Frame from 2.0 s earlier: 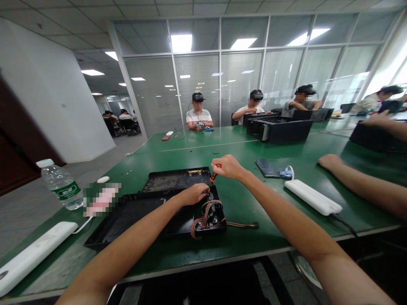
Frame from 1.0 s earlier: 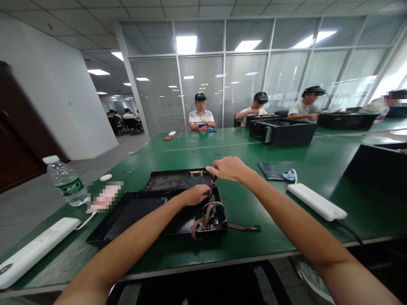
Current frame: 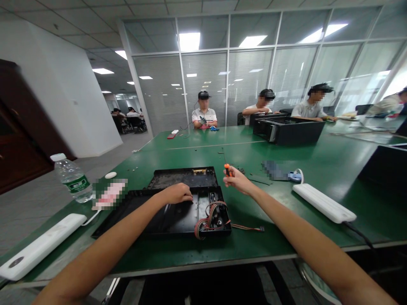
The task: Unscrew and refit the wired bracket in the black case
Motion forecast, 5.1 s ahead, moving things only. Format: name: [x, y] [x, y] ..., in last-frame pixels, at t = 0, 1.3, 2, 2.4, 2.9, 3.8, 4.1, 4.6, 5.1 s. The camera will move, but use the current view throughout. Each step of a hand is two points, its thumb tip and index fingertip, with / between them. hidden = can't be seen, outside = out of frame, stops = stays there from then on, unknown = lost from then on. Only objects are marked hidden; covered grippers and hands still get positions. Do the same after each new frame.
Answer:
orange and black screwdriver: [228, 170] [213, 202] [221, 188] [219, 194] [235, 180] [227, 169] [242, 182] [230, 187] [230, 188]
black case panel with wired bracket: [169, 214] hidden [179, 178] [174, 184] stops
black case panel with gold strip: [184, 178] [175, 186] [178, 225] stops
left hand: [193, 200]/[192, 201] [186, 204]/[182, 203] [188, 203]/[189, 185] [188, 206]/[192, 186] [219, 207]/[219, 208] [218, 204]/[219, 206] [217, 204]/[219, 200] stops
right hand: [224, 178]/[225, 174] [215, 189]/[212, 187] [219, 190]/[215, 184] [218, 195]/[213, 191] [230, 182]/[226, 181] [233, 182]/[232, 175] [244, 162]/[244, 169] [234, 175]/[236, 180] [234, 177]/[235, 181]

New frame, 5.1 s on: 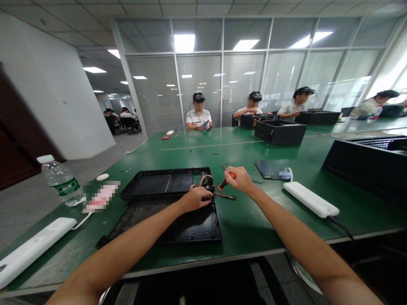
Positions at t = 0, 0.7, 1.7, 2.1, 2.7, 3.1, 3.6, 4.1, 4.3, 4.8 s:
orange and black screwdriver: [221, 186] [220, 187] [218, 184] [224, 183] [231, 155] [211, 250] [224, 250] [229, 197] [230, 184] [213, 187]
black case panel with wired bracket: [169, 185] [169, 185] [169, 185] [169, 185] [169, 185] [167, 183] [167, 180] [158, 211] [155, 219] [163, 220]
black case panel with gold strip: [168, 221] [168, 221] [168, 221] [168, 221] [168, 221] [161, 221] [164, 227] [176, 177] [177, 181] [177, 181]
left hand: [210, 203]/[213, 199] [210, 202]/[212, 199] [211, 203]/[214, 197] [211, 201]/[214, 195] [211, 210]/[216, 201] [176, 191]/[177, 186] [177, 191]/[178, 187] [169, 231]/[169, 229] [169, 246]/[170, 244] [182, 202]/[186, 197]
right hand: [225, 175]/[227, 179] [219, 177]/[224, 180] [213, 180]/[219, 178] [227, 172]/[231, 178] [236, 164]/[231, 167] [216, 241]/[213, 233] [221, 239]/[223, 238] [216, 192]/[209, 186] [229, 183]/[223, 179] [210, 191]/[206, 186]

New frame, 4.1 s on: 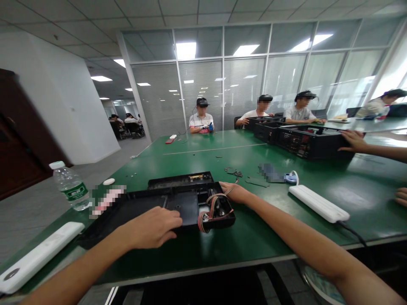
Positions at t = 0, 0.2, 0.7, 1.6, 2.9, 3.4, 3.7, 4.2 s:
orange and black screwdriver: [234, 201] [234, 188] [217, 190] [229, 175] [225, 175] [226, 169] [228, 179] [226, 188]
black case panel with wired bracket: [165, 214] [162, 223] [169, 224] [166, 223] stops
left hand: [176, 235]/[176, 233] [176, 250]/[177, 248] [188, 205]/[191, 201] [211, 196]/[214, 194] [211, 199]/[214, 199] stops
right hand: [221, 195]/[214, 189] [233, 187]/[228, 182] [214, 195]/[210, 189] [228, 179]/[232, 178] [231, 180]/[230, 178] [234, 171]/[234, 169] [234, 170]/[238, 174] [230, 181]/[233, 182]

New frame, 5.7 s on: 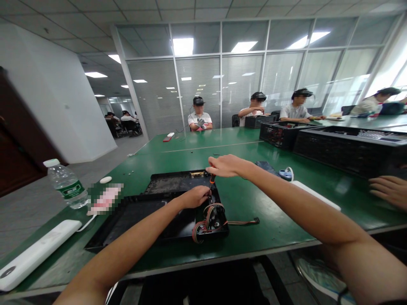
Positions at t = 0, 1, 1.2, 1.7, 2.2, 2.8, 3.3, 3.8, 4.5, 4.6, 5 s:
orange and black screwdriver: [212, 180] [228, 159] [218, 164] [216, 247] [224, 248] [217, 191] [224, 175] [224, 177] [225, 176] [224, 176] [222, 170]
black case panel with wired bracket: [163, 219] [163, 219] [163, 219] [164, 218] [166, 229] [171, 183] stops
black case panel with gold strip: [180, 182] [180, 182] [180, 182] [180, 180] [177, 181] [164, 215] [172, 216] stops
left hand: [207, 198]/[210, 197] [197, 199]/[198, 199] [192, 201]/[191, 203] [186, 189]/[186, 189] [184, 189]/[185, 187] [176, 231]/[176, 233] [199, 213]/[200, 204] [210, 199]/[211, 200] [213, 196]/[214, 199] stops
right hand: [206, 170]/[213, 168] [236, 165]/[232, 168] [226, 173]/[222, 172] [218, 236]/[217, 233] [226, 239]/[226, 237] [218, 190]/[212, 185] [222, 178]/[224, 179] [223, 179]/[226, 181] [224, 179]/[227, 181] [225, 178]/[227, 181] [228, 179]/[227, 172]

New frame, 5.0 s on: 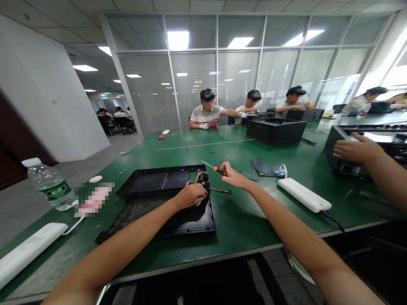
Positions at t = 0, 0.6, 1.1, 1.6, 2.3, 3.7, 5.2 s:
orange and black screwdriver: [216, 169] [217, 182] [218, 182] [213, 182] [209, 180] [223, 195] [220, 178]
black case panel with wired bracket: [164, 183] [164, 183] [164, 183] [164, 183] [164, 183] [161, 182] [158, 217]
left hand: [206, 197]/[207, 199] [206, 198]/[208, 190] [206, 197]/[209, 192] [206, 197]/[207, 194] [205, 198]/[207, 193] [181, 188]/[183, 182] [181, 207]/[183, 194]
right hand: [222, 178]/[221, 171] [222, 171]/[224, 176] [223, 172]/[224, 176] [214, 172]/[218, 173] [206, 175]/[211, 172] [217, 200]/[218, 196] [218, 181]/[217, 180]

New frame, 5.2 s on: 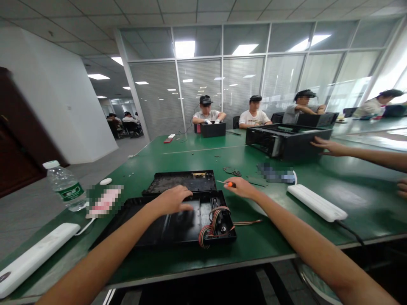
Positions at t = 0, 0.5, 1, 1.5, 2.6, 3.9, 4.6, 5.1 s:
orange and black screwdriver: [228, 184] [219, 190] [219, 190] [222, 185] [229, 175] [216, 184] [213, 187] [220, 187]
left hand: [191, 213]/[192, 200] [191, 201]/[200, 194] [192, 199]/[193, 200] [212, 199]/[214, 197] [211, 200]/[214, 200] [210, 202]/[212, 202] stops
right hand: [226, 187]/[226, 186] [220, 193]/[220, 192] [218, 193]/[219, 194] [219, 188]/[222, 186] [236, 170]/[238, 171] [218, 178]/[219, 176] [208, 177]/[215, 175] [221, 177]/[228, 180]

